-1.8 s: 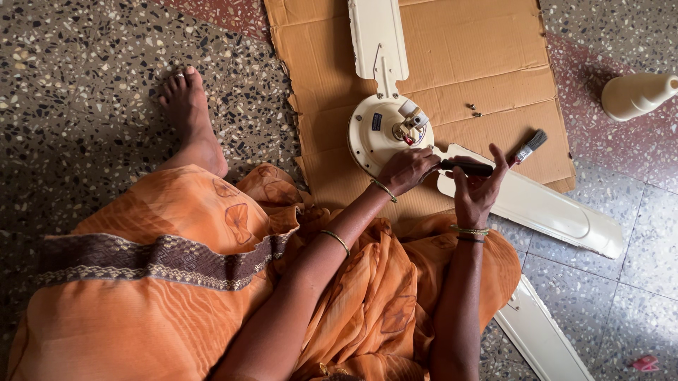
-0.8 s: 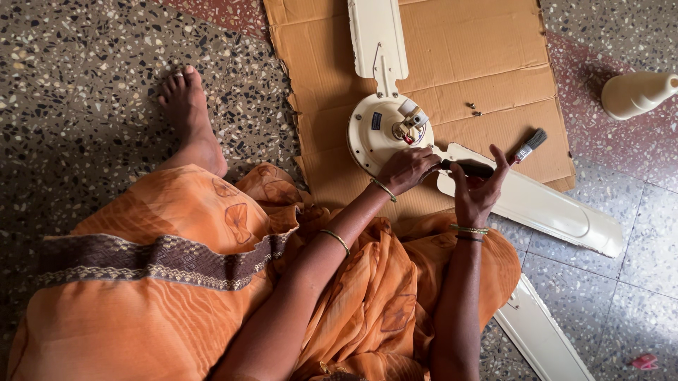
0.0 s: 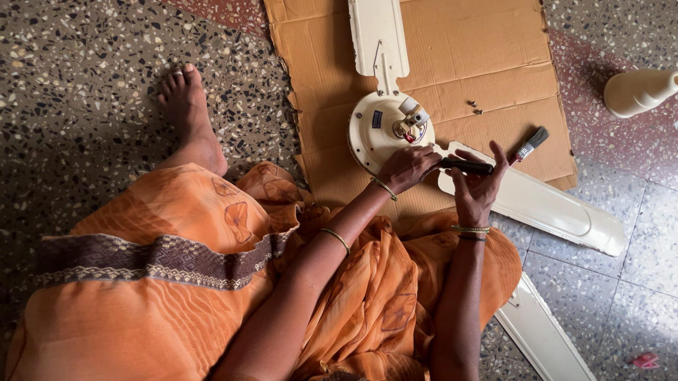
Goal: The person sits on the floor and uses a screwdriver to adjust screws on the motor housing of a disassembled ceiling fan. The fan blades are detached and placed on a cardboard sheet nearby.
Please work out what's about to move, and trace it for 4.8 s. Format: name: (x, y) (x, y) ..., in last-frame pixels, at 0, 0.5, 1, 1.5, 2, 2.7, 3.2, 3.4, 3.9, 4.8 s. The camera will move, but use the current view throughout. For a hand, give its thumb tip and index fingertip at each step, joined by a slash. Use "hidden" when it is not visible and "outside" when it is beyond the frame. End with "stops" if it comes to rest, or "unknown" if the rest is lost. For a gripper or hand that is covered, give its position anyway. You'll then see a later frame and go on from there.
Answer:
right hand: (453, 169)/(491, 144) (452, 169)/(490, 143) (452, 168)/(489, 144) (454, 165)/(489, 146) (453, 165)/(483, 147) (453, 170)/(492, 144) (455, 170)/(494, 147) (455, 169)/(490, 145) (454, 167)/(492, 147) (450, 173)/(472, 148)

